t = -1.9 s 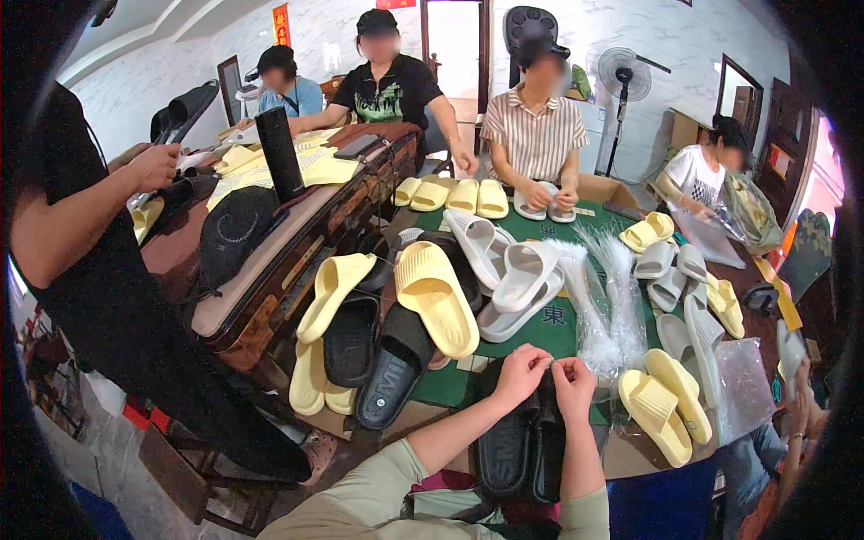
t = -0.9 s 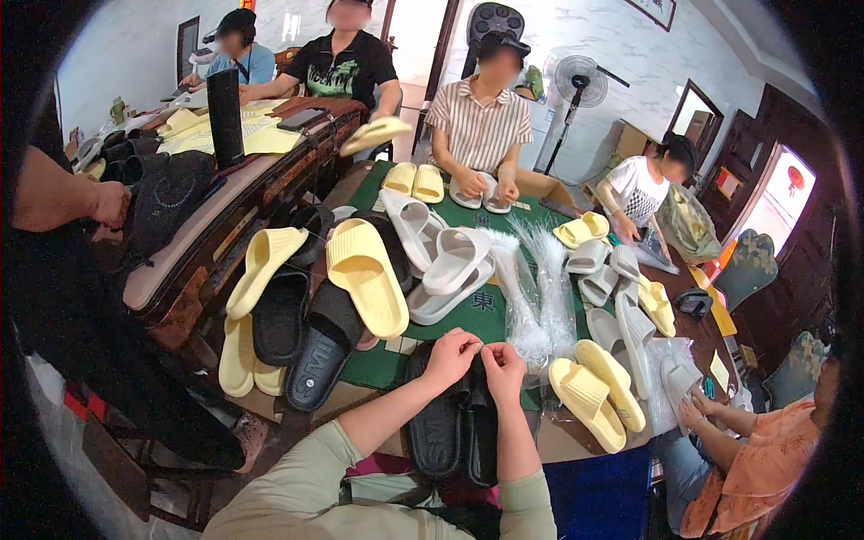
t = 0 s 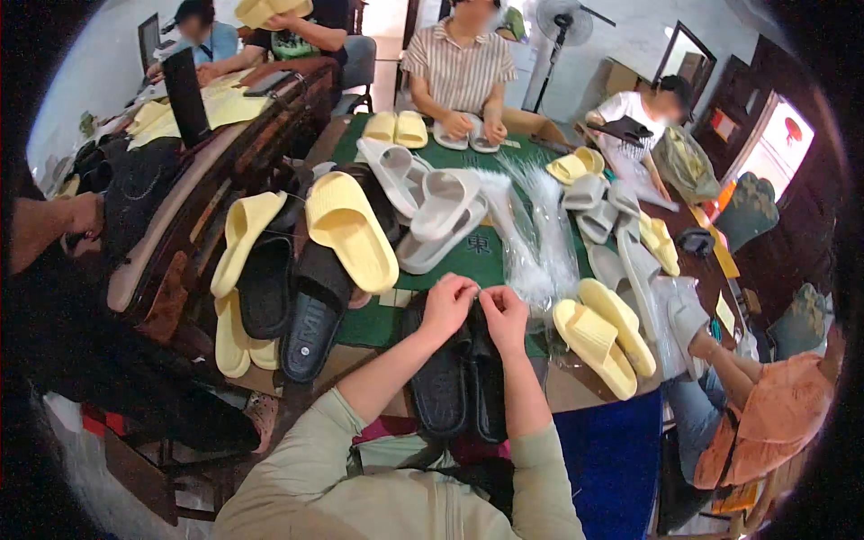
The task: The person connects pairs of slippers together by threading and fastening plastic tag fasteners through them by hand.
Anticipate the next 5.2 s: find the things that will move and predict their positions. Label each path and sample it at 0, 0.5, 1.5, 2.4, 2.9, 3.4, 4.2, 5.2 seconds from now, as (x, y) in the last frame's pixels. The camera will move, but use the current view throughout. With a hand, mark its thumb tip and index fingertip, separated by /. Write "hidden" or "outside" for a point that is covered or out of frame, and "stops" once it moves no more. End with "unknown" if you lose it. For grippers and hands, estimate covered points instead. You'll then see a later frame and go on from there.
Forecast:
black slipper (left foot): (439, 378) (439, 378) (392, 328) (255, 202) (258, 222) stops
black slipper (right foot): (487, 381) (487, 381) (471, 390) (316, 220) stops
yellow slipper (left foot): (593, 348) (593, 348) (593, 348) (587, 343) (585, 336) (459, 359) (413, 380) (420, 379)
yellow slipper (right foot): (620, 324) (620, 324) (620, 324) (615, 320) (605, 303) (551, 377) (492, 367) (482, 376)
left hand: (473, 289)/(471, 287) (481, 295)/(477, 284) (438, 381)/(438, 335) (289, 226)/(283, 175) (459, 390)/(477, 326) (450, 354)/(429, 303) (441, 341)/(443, 322) (436, 311)/(434, 311)
right hand: (484, 294)/(486, 296) (499, 293)/(499, 294) (557, 375)/(562, 363) (612, 349)/(637, 329) (590, 358)/(615, 358) (529, 408)/(561, 357) (515, 369)/(524, 344) (498, 333)/(504, 304)

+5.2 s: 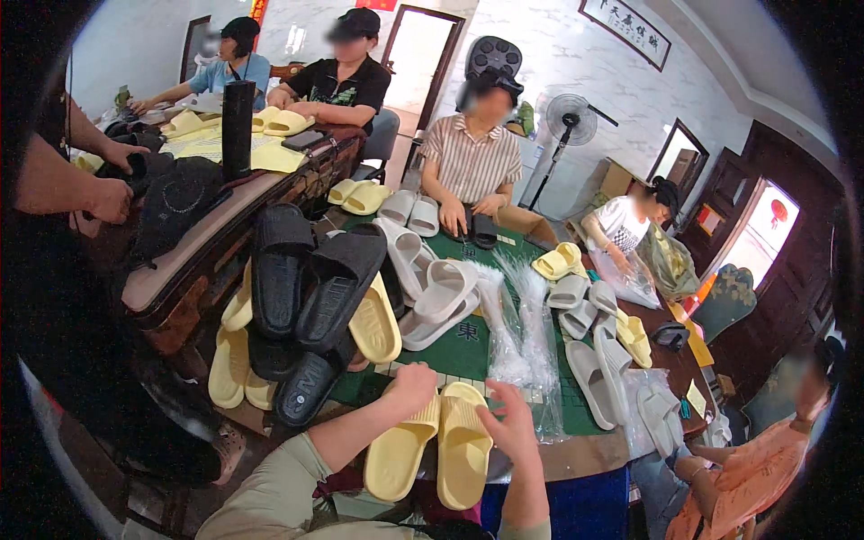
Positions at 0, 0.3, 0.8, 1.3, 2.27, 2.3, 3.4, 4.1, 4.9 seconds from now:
left hand: (423, 384)/(421, 383) (425, 387)/(422, 385) (424, 379)/(417, 379) (407, 384)/(402, 380) (438, 370)/(435, 364) (442, 365)/(439, 361) (440, 366)/(440, 364) (443, 366)/(443, 364) (437, 364)/(436, 359)
right hand: (481, 408)/(490, 384) (435, 388)/(434, 379) (433, 385)/(436, 380) (430, 384)/(433, 380) (445, 372)/(449, 374) (446, 371)/(450, 373) (452, 373)/(451, 376) (455, 375)/(454, 377) unknown

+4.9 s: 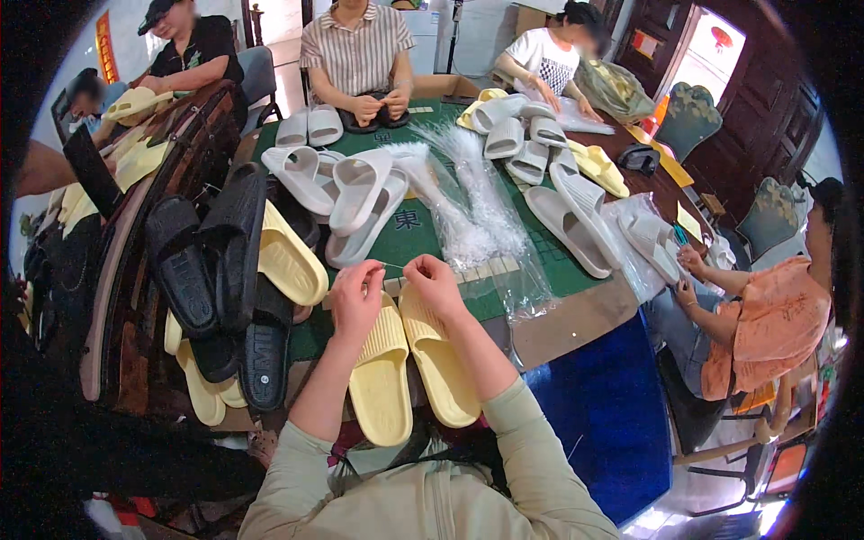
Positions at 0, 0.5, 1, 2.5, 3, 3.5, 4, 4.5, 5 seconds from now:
yellow slipper (left foot): (379, 371) (378, 350) (382, 349) (185, 212) (175, 222) stops
yellow slipper (right foot): (439, 358) (439, 358) (444, 356) (235, 210) (233, 217) stops
light grey slipper (left foot): (585, 211) (585, 211) (585, 211) (586, 208) (594, 203) (495, 235) (355, 346) (391, 369) (390, 362)
light grey slipper (right foot): (567, 232) (567, 232) (567, 232) (567, 232) (578, 224) (462, 307) (418, 329) (463, 345) (459, 345)
left hand: (380, 271)/(377, 266) (432, 365)/(397, 315) (422, 340)/(411, 318) (215, 222)/(189, 180) (339, 309)/(337, 276) (405, 383)/(404, 235) (339, 359)/(327, 313) (375, 380)/(360, 333) (393, 295)/(383, 282)

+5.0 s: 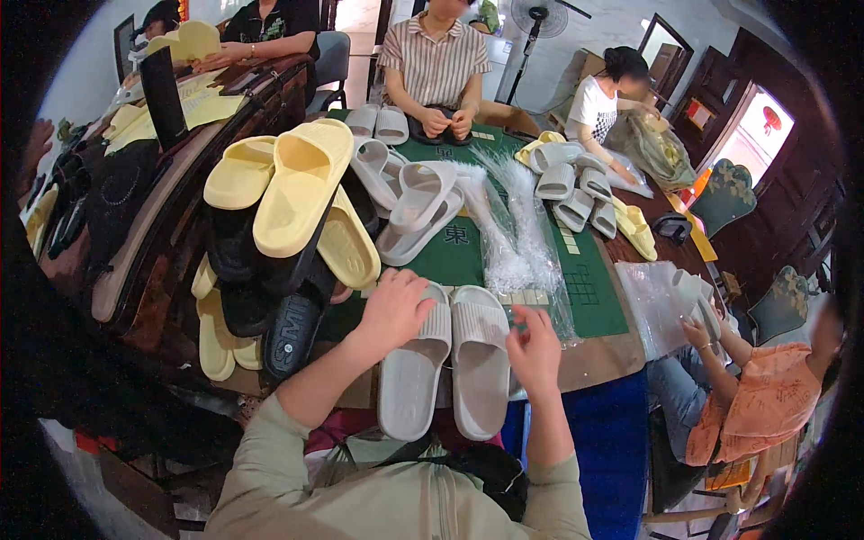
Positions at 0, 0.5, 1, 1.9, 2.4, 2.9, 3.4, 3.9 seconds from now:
left hand: (431, 301)/(424, 287) (439, 281)/(437, 278) (438, 271)/(435, 267) (440, 279)/(439, 279) (438, 273)/(439, 272) (428, 265)/(430, 263) (431, 276)/(432, 271) (432, 275)/(432, 271)
right hand: (514, 331)/(515, 311) (446, 287)/(450, 286) (449, 281)/(451, 281) (449, 278)/(452, 279) (453, 278)/(456, 280) (450, 279)/(453, 281) stops

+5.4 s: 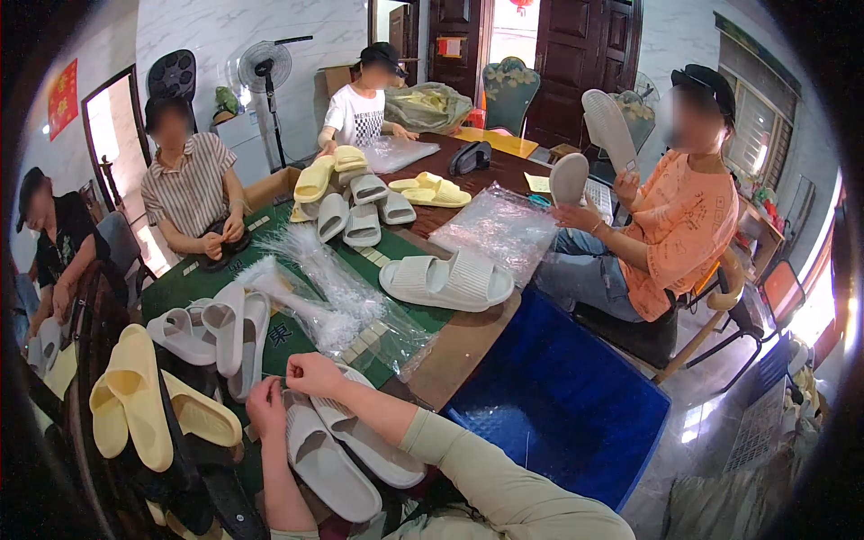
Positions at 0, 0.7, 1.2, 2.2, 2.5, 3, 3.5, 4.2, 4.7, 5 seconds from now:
light grey slipper (left foot): (328, 462) (328, 462) (317, 448) (319, 452) (317, 454) (207, 450) (97, 420) stops
light grey slipper (right foot): (374, 439) (374, 439) (374, 439) (380, 438) (377, 437) (299, 451) (141, 395) (134, 404) (133, 411) (133, 411)
pale grey ribbed slipper (left foot): (421, 279) (421, 279) (421, 279) (421, 279) (421, 279) (421, 279) (421, 279) (421, 279) (418, 279) (381, 276)
pale grey ribbed slipper (right foot): (473, 282) (473, 282) (473, 282) (473, 282) (473, 282) (473, 282) (473, 282) (473, 282) (472, 286) (451, 297)
left hand: (275, 383)/(274, 378) (272, 380)/(269, 374) (350, 438)/(320, 416) (355, 441)/(317, 415) (350, 441)/(314, 414) (271, 477)/(222, 436) (131, 396)/(89, 371) (124, 417)/(98, 389) (259, 446)/(238, 413) (325, 447)/(276, 398)
right hand: (290, 380)/(294, 376) (297, 371)/(301, 369) (309, 351)/(312, 352) (342, 369)/(342, 361) (388, 401)/(389, 401) (387, 395)/(389, 395) (383, 399)/(384, 399) (429, 346)/(433, 340) (496, 289)/(497, 290) (488, 323)/(488, 328)

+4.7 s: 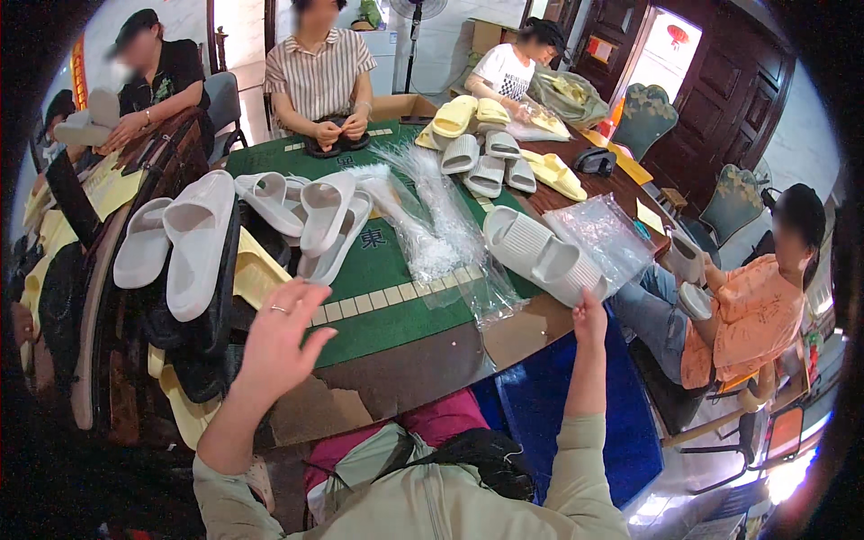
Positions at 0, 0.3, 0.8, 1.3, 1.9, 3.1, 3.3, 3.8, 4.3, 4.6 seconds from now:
pale grey ribbed slipper (left foot): (521, 244) (502, 226) (366, 318) (374, 321) (370, 384) (375, 373) (374, 372) (374, 372) (372, 361) (372, 361)
pale grey ribbed slipper (right foot): (567, 273) (559, 272) (450, 343) (479, 330) (464, 375) (425, 354) stops
thin clear plastic tag fastener: hidden hidden hidden hidden hidden (450, 270) (468, 278) (441, 324) (403, 386) (397, 389)
left hand: (327, 332)/(324, 291) (395, 358)/(375, 291) (383, 359)/(340, 313) (399, 367)/(348, 318) (361, 380)/(365, 338) (416, 362)/(413, 327) (415, 359)/(411, 326) (414, 356)/(408, 322) (395, 388)/(398, 382) (368, 365)/(367, 359)
right hand: (585, 286)/(584, 288) (577, 310)/(574, 315) (478, 373)/(477, 367) (535, 341)/(531, 338) (486, 323)/(479, 322) (447, 274)/(453, 271) (470, 281)/(472, 278) (682, 440)/(662, 440) (406, 389)/(406, 375) (420, 412)/(429, 410)

